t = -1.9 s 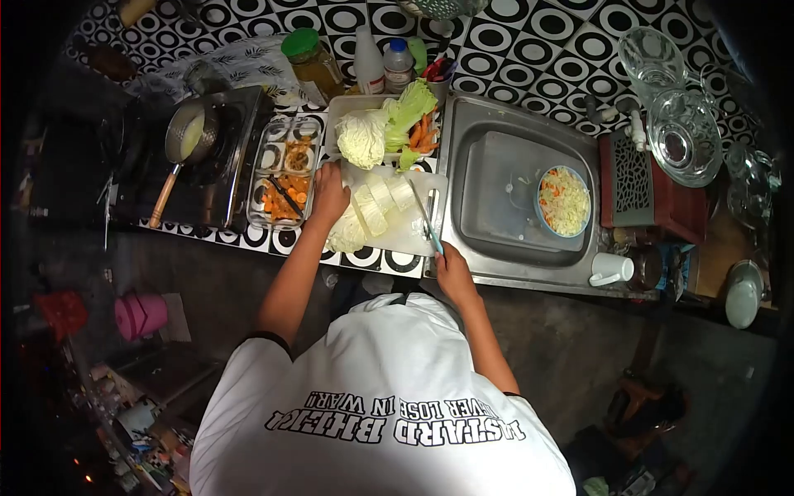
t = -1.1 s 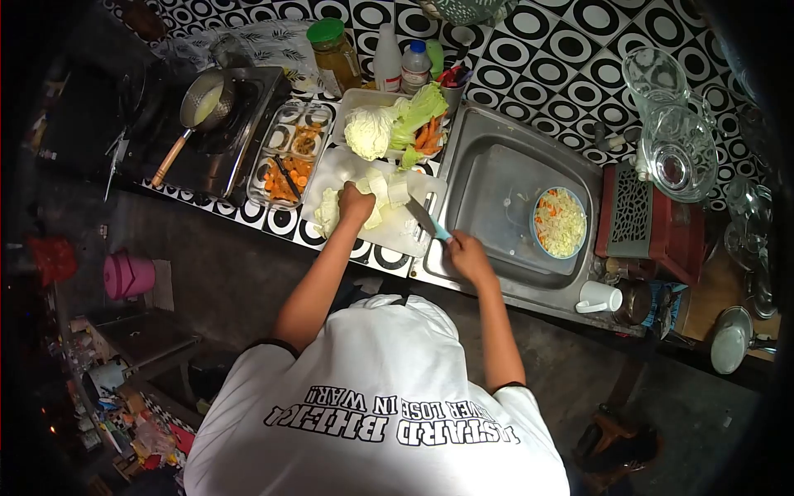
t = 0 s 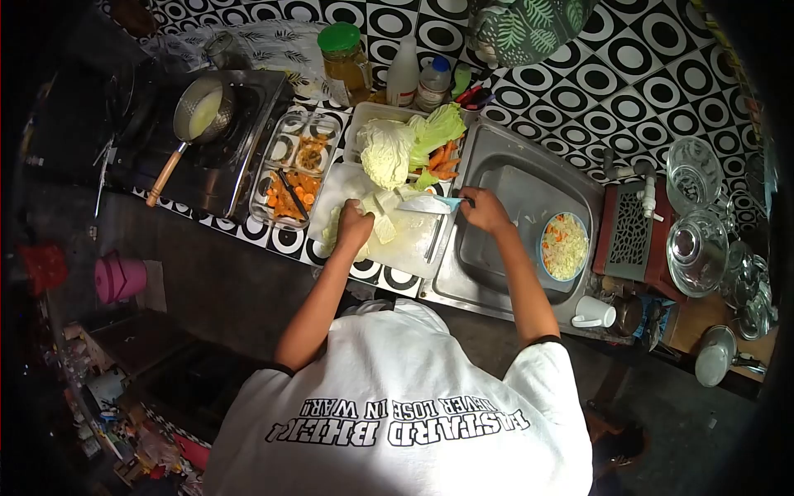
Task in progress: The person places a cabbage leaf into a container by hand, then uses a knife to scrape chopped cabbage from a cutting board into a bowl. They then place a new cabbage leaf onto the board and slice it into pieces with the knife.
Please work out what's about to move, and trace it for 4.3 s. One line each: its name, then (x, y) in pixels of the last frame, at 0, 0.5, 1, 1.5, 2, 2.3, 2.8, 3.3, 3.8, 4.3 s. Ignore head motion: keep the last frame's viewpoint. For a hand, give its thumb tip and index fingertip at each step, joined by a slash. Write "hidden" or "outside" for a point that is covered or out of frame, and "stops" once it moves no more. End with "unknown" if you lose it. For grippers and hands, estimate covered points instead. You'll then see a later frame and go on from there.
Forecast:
knife with light blue handle: (437, 205) (455, 237) (462, 248) (454, 252) (463, 260) (460, 258) (440, 242) (411, 243) (411, 268) (413, 270)
leafy napa cabbage piece: (333, 228) (333, 228) (333, 228) (333, 228) (333, 228) (333, 228) (333, 228) (333, 228) (345, 240) (369, 207)
bunch of pale cabbage stem pieces: (382, 211) (388, 203) (391, 196) (389, 198) (396, 185) (388, 188) (350, 181) (340, 173) (342, 184) (342, 184)
left hand: (369, 215)/(357, 203) (389, 209)/(362, 198) (396, 212)/(369, 200) (394, 214)/(366, 201) (422, 192)/(384, 181) (417, 202)/(388, 188) (379, 203)/(358, 187) (348, 199)/(346, 176) (344, 230)/(364, 223) (368, 220)/(372, 210)
right hand: (464, 204)/(461, 197) (485, 258)/(489, 250) (482, 273)/(486, 269) (475, 279)/(480, 273) (481, 292)/(485, 288) (477, 289)/(482, 286) (460, 273)/(465, 269) (418, 281)/(422, 281) (401, 303)/(403, 304) (401, 307)/(404, 308)

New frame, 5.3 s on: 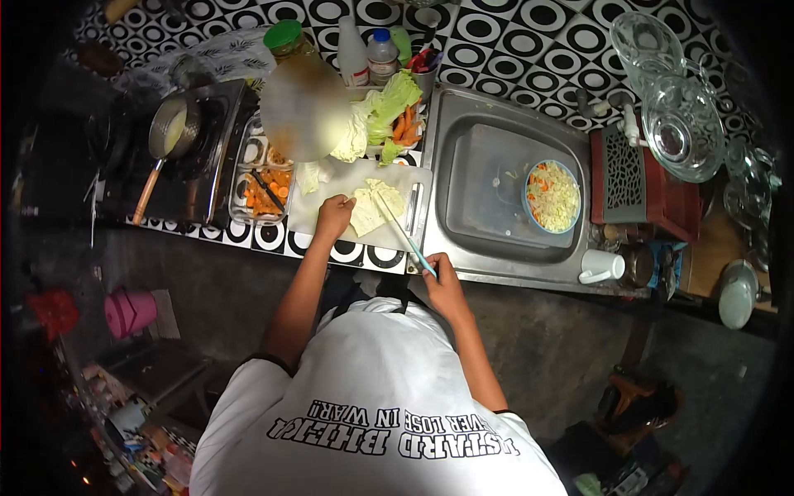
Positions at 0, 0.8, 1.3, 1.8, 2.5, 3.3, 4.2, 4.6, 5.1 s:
knife with light blue handle: (406, 236) (389, 236) (381, 234) (376, 234) (371, 224) (375, 219) (377, 217) (376, 218) (371, 224)
left hand: (356, 201)/(351, 210) (366, 221)/(359, 195) (365, 221)/(357, 189) unknown
right hand: (426, 270)/(429, 262) (399, 274)/(403, 261) (391, 271)/(397, 260) (384, 266)/(389, 256) (383, 258)/(388, 248) (393, 263)/(393, 246) (390, 260)/(393, 247) (389, 257)/(393, 244) (383, 257)/(387, 244)

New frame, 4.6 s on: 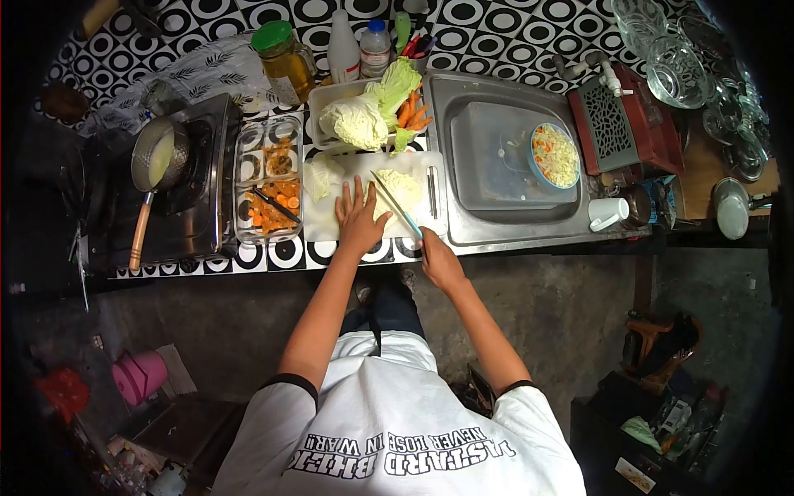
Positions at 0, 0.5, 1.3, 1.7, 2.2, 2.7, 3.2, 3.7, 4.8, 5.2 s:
knife with light blue handle: (399, 208) (396, 215) (394, 210) (396, 210) (397, 207) (395, 205) (395, 202) (392, 202) (394, 204) (386, 194)
right hand: (422, 244)/(421, 231) (417, 244)/(416, 231) (416, 245)/(415, 227) (419, 241)/(416, 226) (420, 241)/(419, 225) (419, 238)/(423, 237) (416, 232)/(423, 234) (411, 229)/(419, 231) (417, 238)/(421, 237) (408, 228)/(412, 225)

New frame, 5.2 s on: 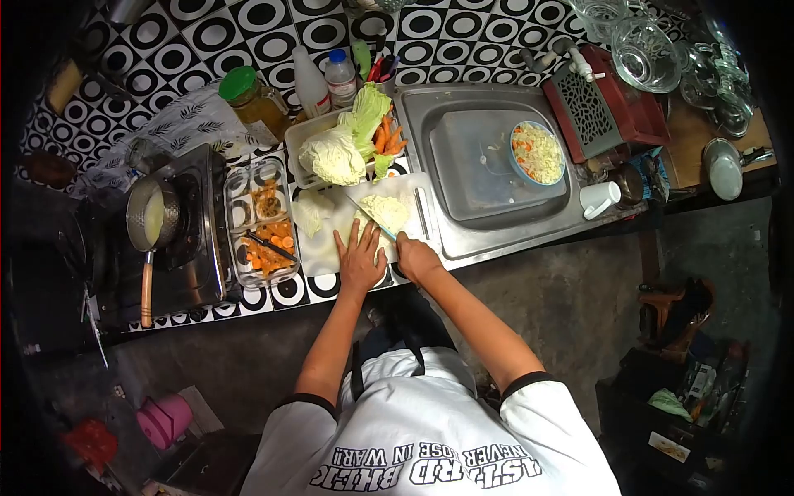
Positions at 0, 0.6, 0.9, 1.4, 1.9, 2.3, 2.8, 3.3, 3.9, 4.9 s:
knife with light blue handle: (375, 221) (389, 228) (422, 248) (409, 226) (408, 237) (423, 255) (421, 280) (426, 240) (438, 243) (411, 237)
leafy napa cabbage piece: (383, 213) (383, 204) (383, 204) (383, 204) (383, 204) (381, 206) (388, 205) (372, 248) (377, 245) (367, 234)
small cut cabbage slice: hidden (369, 233) (366, 229) (348, 241) (314, 220) stops
left hand: (381, 250)/(377, 230) (377, 250)/(374, 229) (362, 238)/(341, 226) (339, 241)/(334, 241) (308, 215)/(300, 204) (381, 214)/(363, 211) (382, 211)/(374, 201) (361, 249)/(358, 243) (361, 243)/(362, 239) (355, 232)/(354, 226)
right hand: (402, 251)/(405, 247) (409, 260)/(418, 259) (443, 280)/(448, 283) (438, 249)/(441, 250) (427, 266)/(432, 264) (424, 294)/(430, 292) (419, 313)/(423, 311) (441, 277)/(444, 276) (464, 270)/(465, 267) (437, 267)/(439, 264)

